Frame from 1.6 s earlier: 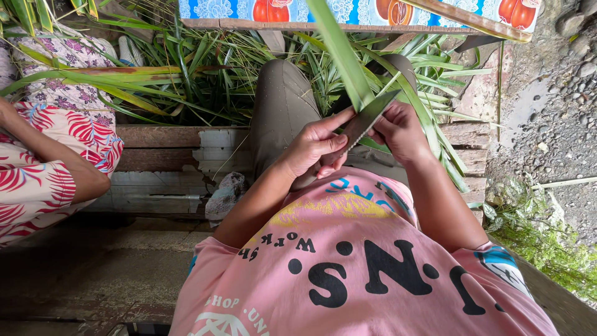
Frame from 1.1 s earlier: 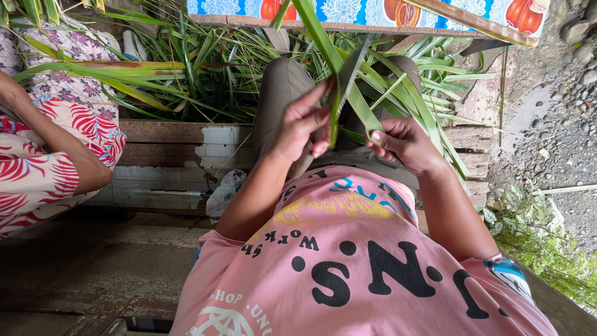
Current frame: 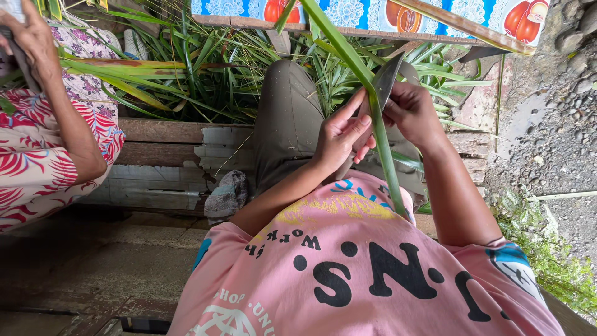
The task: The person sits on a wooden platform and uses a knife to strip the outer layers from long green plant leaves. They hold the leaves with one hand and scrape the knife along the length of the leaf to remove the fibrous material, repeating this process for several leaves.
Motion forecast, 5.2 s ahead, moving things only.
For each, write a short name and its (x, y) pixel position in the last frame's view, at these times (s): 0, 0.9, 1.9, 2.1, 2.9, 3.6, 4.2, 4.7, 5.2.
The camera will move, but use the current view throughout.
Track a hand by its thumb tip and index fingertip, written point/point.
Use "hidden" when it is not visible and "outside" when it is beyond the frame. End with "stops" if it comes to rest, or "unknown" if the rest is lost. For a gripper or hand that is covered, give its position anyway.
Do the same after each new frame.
knife with serrated spine: (373, 103) (331, 78) (335, 57) (298, 53) (330, 58) (354, 82) (328, 69) (360, 97) (364, 106)
long green palm leaf: (365, 77) (358, 74) (343, 49) (336, 47) (359, 29) (390, 47) (381, 88) (349, 66) (359, 73)
left hand: (366, 118)/(363, 85) (334, 93)/(319, 59) (334, 76)/(318, 28) (304, 61)/(279, 23) (329, 71)/(314, 30) (348, 87)/(334, 36) (331, 72)/(333, 52) (357, 101)/(353, 73) (363, 114)/(362, 82)
right hand: (377, 101)/(376, 105) (392, 99)/(393, 102) (342, 41)/(344, 56) (362, 69)/(362, 72) (351, 54)/(352, 59) (403, 53)/(400, 60) (409, 117)/(413, 107) (375, 99)/(374, 102) (375, 107)/(378, 120)

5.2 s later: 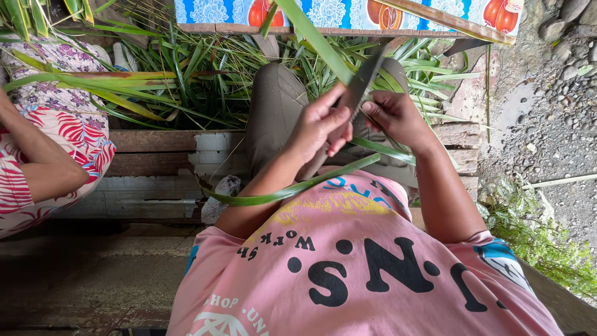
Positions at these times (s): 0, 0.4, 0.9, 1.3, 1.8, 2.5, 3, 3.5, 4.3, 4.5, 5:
knife with serrated spine: (350, 105) (355, 120) (357, 115) (358, 114) (332, 89) (326, 80) (346, 96) (338, 77) (325, 70) (352, 82) (337, 77)
long green palm leaf: (343, 73) (349, 78) (347, 86) (350, 82) (333, 74) (337, 77) (346, 92) (342, 74) (330, 66) (349, 62) (334, 63)
left hand: (349, 112)/(346, 81) (351, 129)/(352, 89) (353, 122)/(358, 87) (352, 121)/(358, 90) (333, 93)/(339, 72) (323, 91)/(318, 60) (342, 112)/(342, 74) (332, 93)/(329, 54) (327, 83)/(314, 47) (351, 92)/(342, 57) (339, 88)/(325, 55)
right hand: (361, 105)/(365, 118) (376, 106)/(376, 108) (377, 108)/(380, 121) (370, 104)/(367, 116) (369, 104)/(365, 107) (374, 110)/(372, 110) (356, 100)/(353, 107) (365, 111)/(360, 116) (365, 94)/(361, 95) (357, 70)/(357, 82) (359, 75)/(356, 78)

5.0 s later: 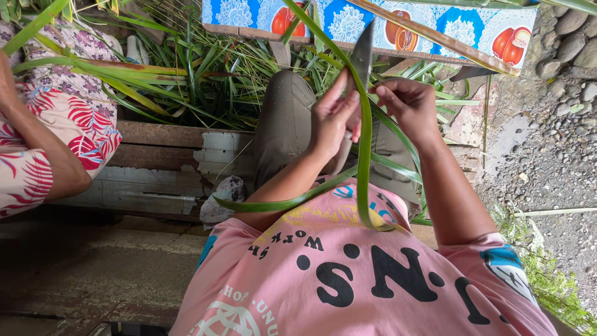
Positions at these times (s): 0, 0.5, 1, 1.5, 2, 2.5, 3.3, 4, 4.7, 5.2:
knife with serrated spine: (356, 88) (333, 75) (344, 83) (347, 88) (347, 89) (339, 84) (333, 85) (339, 95) (364, 106) (369, 107)
long green palm leaf: (354, 75) (340, 68) (347, 74) (348, 78) (349, 83) (345, 87) (383, 78) (372, 89) (380, 91) (385, 87)
left hand: (358, 99)/(348, 66) (337, 86)/(324, 54) (343, 99)/(330, 62) (347, 99)/(334, 64) (348, 100)/(336, 66) (338, 95)/(328, 60) (340, 99)/(322, 64) (336, 96)/(322, 62) (360, 112)/(359, 79) (365, 118)/(365, 80)
right hand: (377, 89)/(374, 91) (394, 78)/(393, 81) (372, 83)/(370, 86) (361, 88)/(359, 92) (357, 91)/(355, 97) (357, 96)/(353, 94) (430, 90)/(427, 93) (391, 102)/(389, 103) (382, 93)/(377, 99) (387, 92)/(382, 103)

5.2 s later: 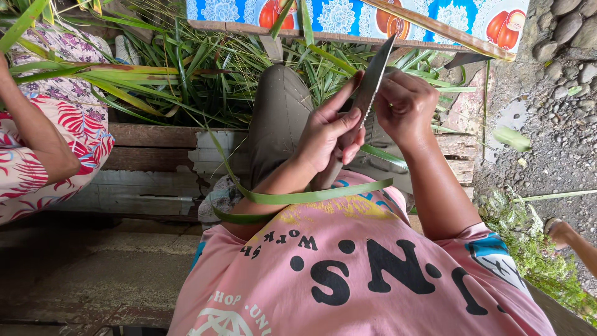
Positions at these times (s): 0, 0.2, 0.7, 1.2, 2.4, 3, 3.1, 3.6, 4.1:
knife with serrated spine: (363, 101) (315, 88) (319, 86) (307, 83) (328, 88) (307, 80) (327, 91) (277, 70) (362, 110)
long green palm leaf: (378, 79) (365, 76) (369, 87) (369, 89) (363, 95) (371, 93) (371, 93) (394, 92) (364, 74)
left hand: (359, 112)/(357, 73) (321, 89)/(312, 53) (321, 87)/(312, 53) (311, 82)/(302, 52) (326, 91)/(323, 59) (315, 81)/(308, 50) (328, 92)/(319, 56) (282, 66)/(265, 33) (356, 126)/(360, 84)
right hand: (380, 84)/(376, 96) (379, 82)/(372, 82) (379, 91)/(374, 92) (379, 93)/(374, 93) (372, 100)/(368, 102) (385, 101)/(377, 99) (384, 100)/(377, 96) (399, 96)/(398, 91) (438, 69)/(433, 76)

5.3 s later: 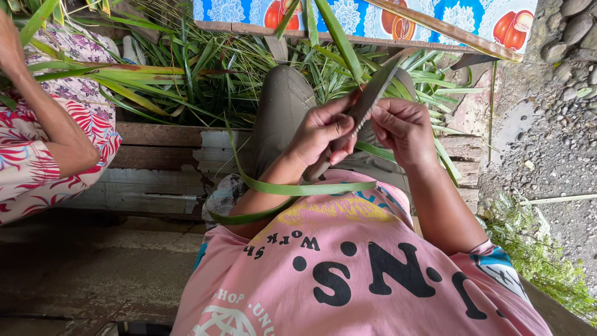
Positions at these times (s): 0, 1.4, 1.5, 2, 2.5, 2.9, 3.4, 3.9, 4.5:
knife with serrated spine: (360, 110) (328, 85) (350, 102) (353, 98) (328, 77) (325, 81) (361, 106) (365, 112) (336, 79)
long green palm leaf: (354, 67) (374, 91) (380, 85) (354, 95) (358, 97) (359, 98) (353, 76) (349, 80) (344, 85)
left hand: (350, 121)/(360, 90) (331, 92)/(325, 48) (348, 112)/(344, 61) (351, 115)/(354, 82) (327, 87)/(326, 54) (327, 86)/(319, 52) (356, 116)/(358, 75) (358, 125)/(365, 87) (333, 94)/(337, 64)
right hand: (373, 110)/(370, 121) (385, 120)/(377, 130) (386, 113)/(379, 123) (372, 119)/(369, 133) (379, 130)/(372, 142) (384, 129)/(380, 137) (374, 110)/(371, 115) (378, 105)/(374, 107) (370, 118)/(365, 125)

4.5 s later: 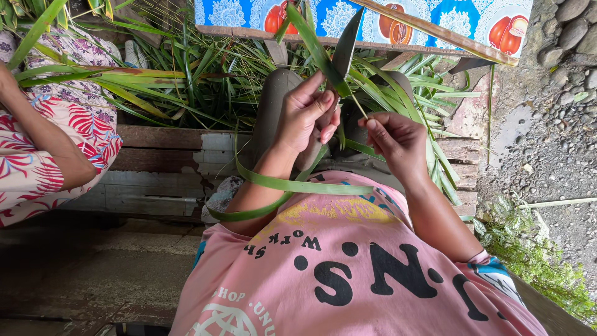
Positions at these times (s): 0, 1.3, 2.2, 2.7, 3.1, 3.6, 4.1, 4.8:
knife with serrated spine: (334, 82) (304, 73) (363, 117) (366, 122) (307, 79) (364, 116) (366, 127) (345, 104)
long green palm leaf: (342, 88) (361, 84) (367, 95) (369, 99) (358, 106) (363, 96) (367, 100) (361, 101)
left hand: (332, 97)/(335, 68) (308, 77)/(297, 50) (362, 123)/(367, 88) (362, 127)/(369, 95) (312, 76)/(305, 46) (358, 119)/(363, 94) (363, 133)/(371, 98) (343, 111)/(345, 79)
right hand: (367, 120)/(363, 127) (395, 127)/(387, 131) (376, 112)/(372, 123) (376, 114)/(374, 128) (377, 126)/(369, 134) (373, 118)/(370, 132) (378, 116)/(372, 127) (371, 116)/(364, 118)

